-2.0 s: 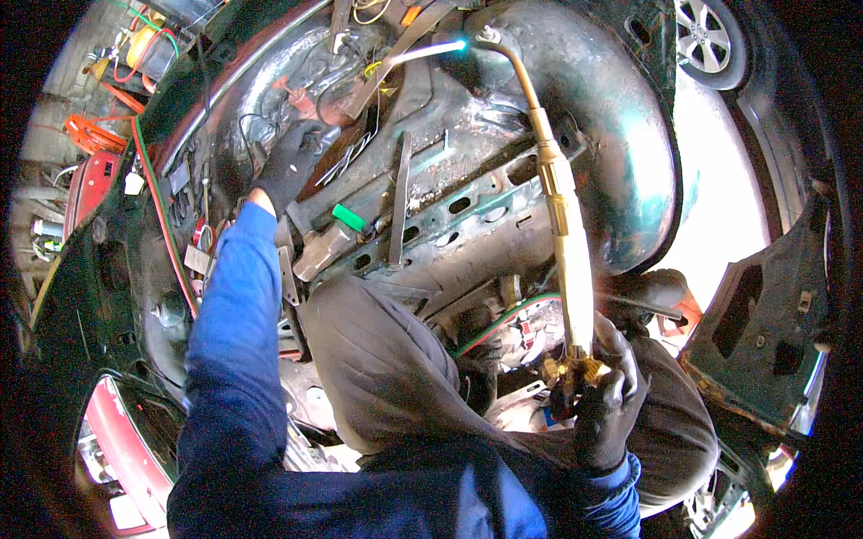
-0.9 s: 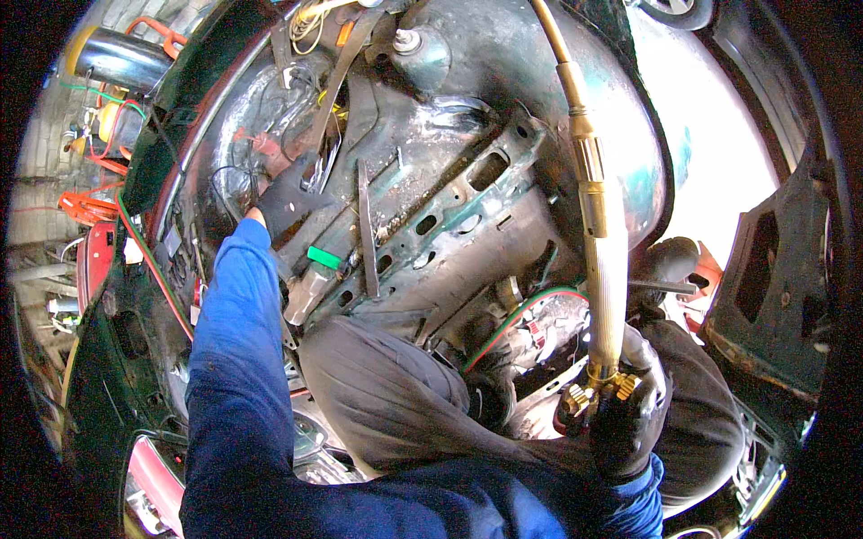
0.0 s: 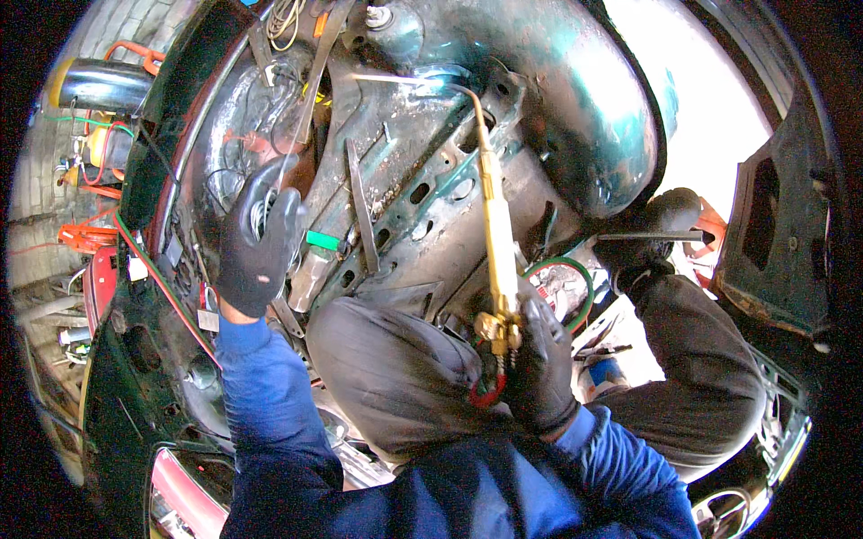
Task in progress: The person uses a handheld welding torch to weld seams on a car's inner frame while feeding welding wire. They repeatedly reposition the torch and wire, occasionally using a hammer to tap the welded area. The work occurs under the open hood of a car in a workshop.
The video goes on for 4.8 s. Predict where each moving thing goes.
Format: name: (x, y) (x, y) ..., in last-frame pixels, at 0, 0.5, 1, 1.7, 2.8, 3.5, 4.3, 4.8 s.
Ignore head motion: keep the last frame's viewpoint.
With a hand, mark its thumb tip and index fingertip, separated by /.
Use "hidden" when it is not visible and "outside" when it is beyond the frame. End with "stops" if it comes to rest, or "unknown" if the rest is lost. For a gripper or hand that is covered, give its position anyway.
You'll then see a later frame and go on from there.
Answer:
brass welding torch: (496, 222) (502, 232) (493, 220) (514, 207) (502, 192) (499, 180) stops
thin welding filler wire: (293, 146) (315, 167) (337, 189) (358, 149) (420, 151) stops
left hand: (288, 190)/(295, 170) (313, 246)/(318, 232) (333, 241)/(335, 227) (375, 246)/(379, 227) (402, 250)/(404, 213) (405, 242)/(404, 208) stops
right hand: (537, 294)/(501, 283) (522, 308)/(503, 298) (523, 332)/(513, 301) (541, 312)/(534, 283) (511, 291)/(516, 262) (503, 286)/(515, 250) stops

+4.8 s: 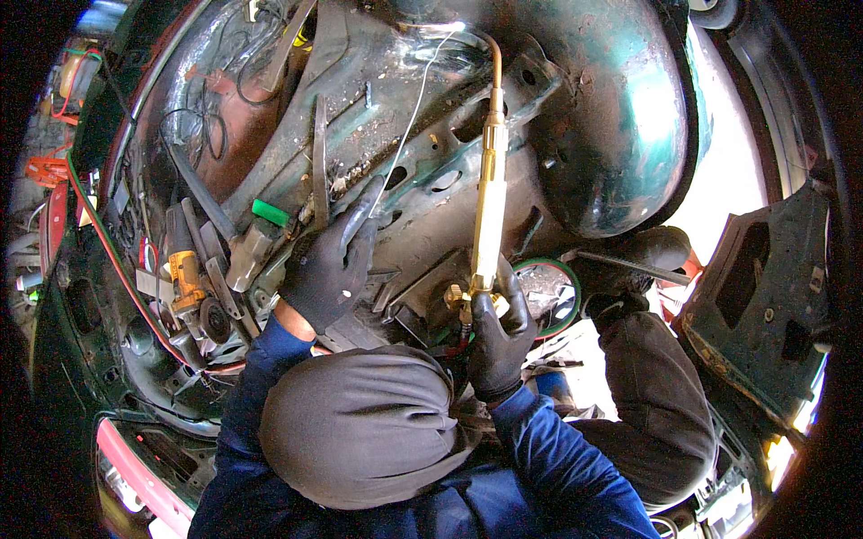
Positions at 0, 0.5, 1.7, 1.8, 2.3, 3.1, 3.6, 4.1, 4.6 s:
brass welding torch: (491, 182) (491, 182) (491, 181) (490, 181) (490, 182) (474, 193) (460, 193) (475, 196) (491, 186)
thin welding filler wire: (410, 121) (409, 123) (410, 122) (409, 122) (409, 122) (392, 121) (316, 115) (338, 109) (399, 113)
left hand: (371, 230)/(377, 192) (370, 229)/(376, 188) (369, 227)/(375, 186) (369, 227)/(374, 186) (372, 226)/(375, 184) (353, 227)/(358, 188) (311, 231)/(308, 199) (316, 229)/(316, 196) (344, 225)/(354, 188)
right hand: (477, 296)/(494, 260) (473, 298)/(494, 260) (477, 295)/(496, 260) (477, 295)/(496, 260) (476, 295)/(493, 260) (468, 304)/(472, 278) (485, 304)/(477, 286) (485, 306)/(470, 294) (465, 303)/(466, 294)

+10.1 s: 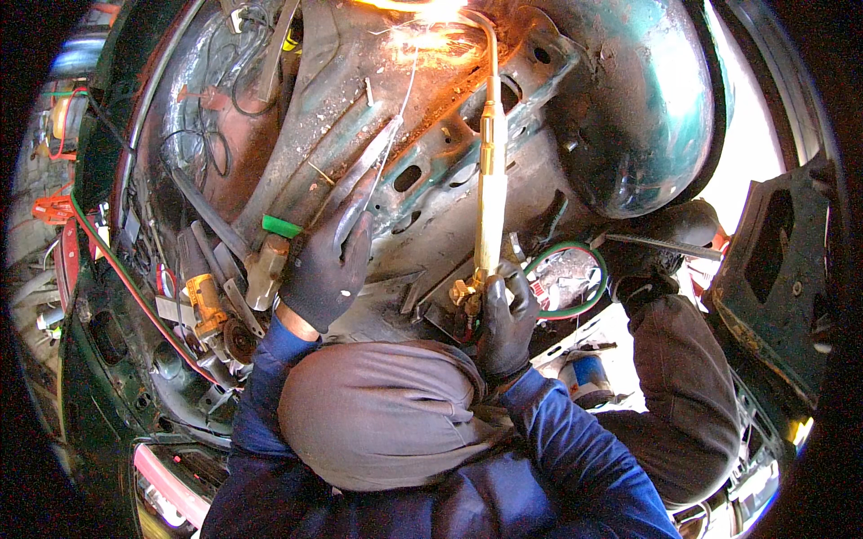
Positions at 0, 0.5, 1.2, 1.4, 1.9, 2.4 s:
brass welding torch: (491, 162) (490, 162) (489, 163) (489, 163) (488, 163) (348, 195)
thin welding filler wire: (401, 113) (400, 113) (399, 112) (399, 113) (398, 113) (241, 121)
left hand: (366, 221)/(371, 178) (364, 222)/(370, 177) (365, 218)/(372, 175) (365, 218)/(371, 175) (365, 216)/(371, 173) (312, 238)/(301, 206)
right hand: (486, 279)/(482, 275) (487, 276)/(482, 276) (484, 281)/(482, 276) (484, 279)/(483, 275) (483, 279)/(483, 275) (420, 318)/(428, 290)

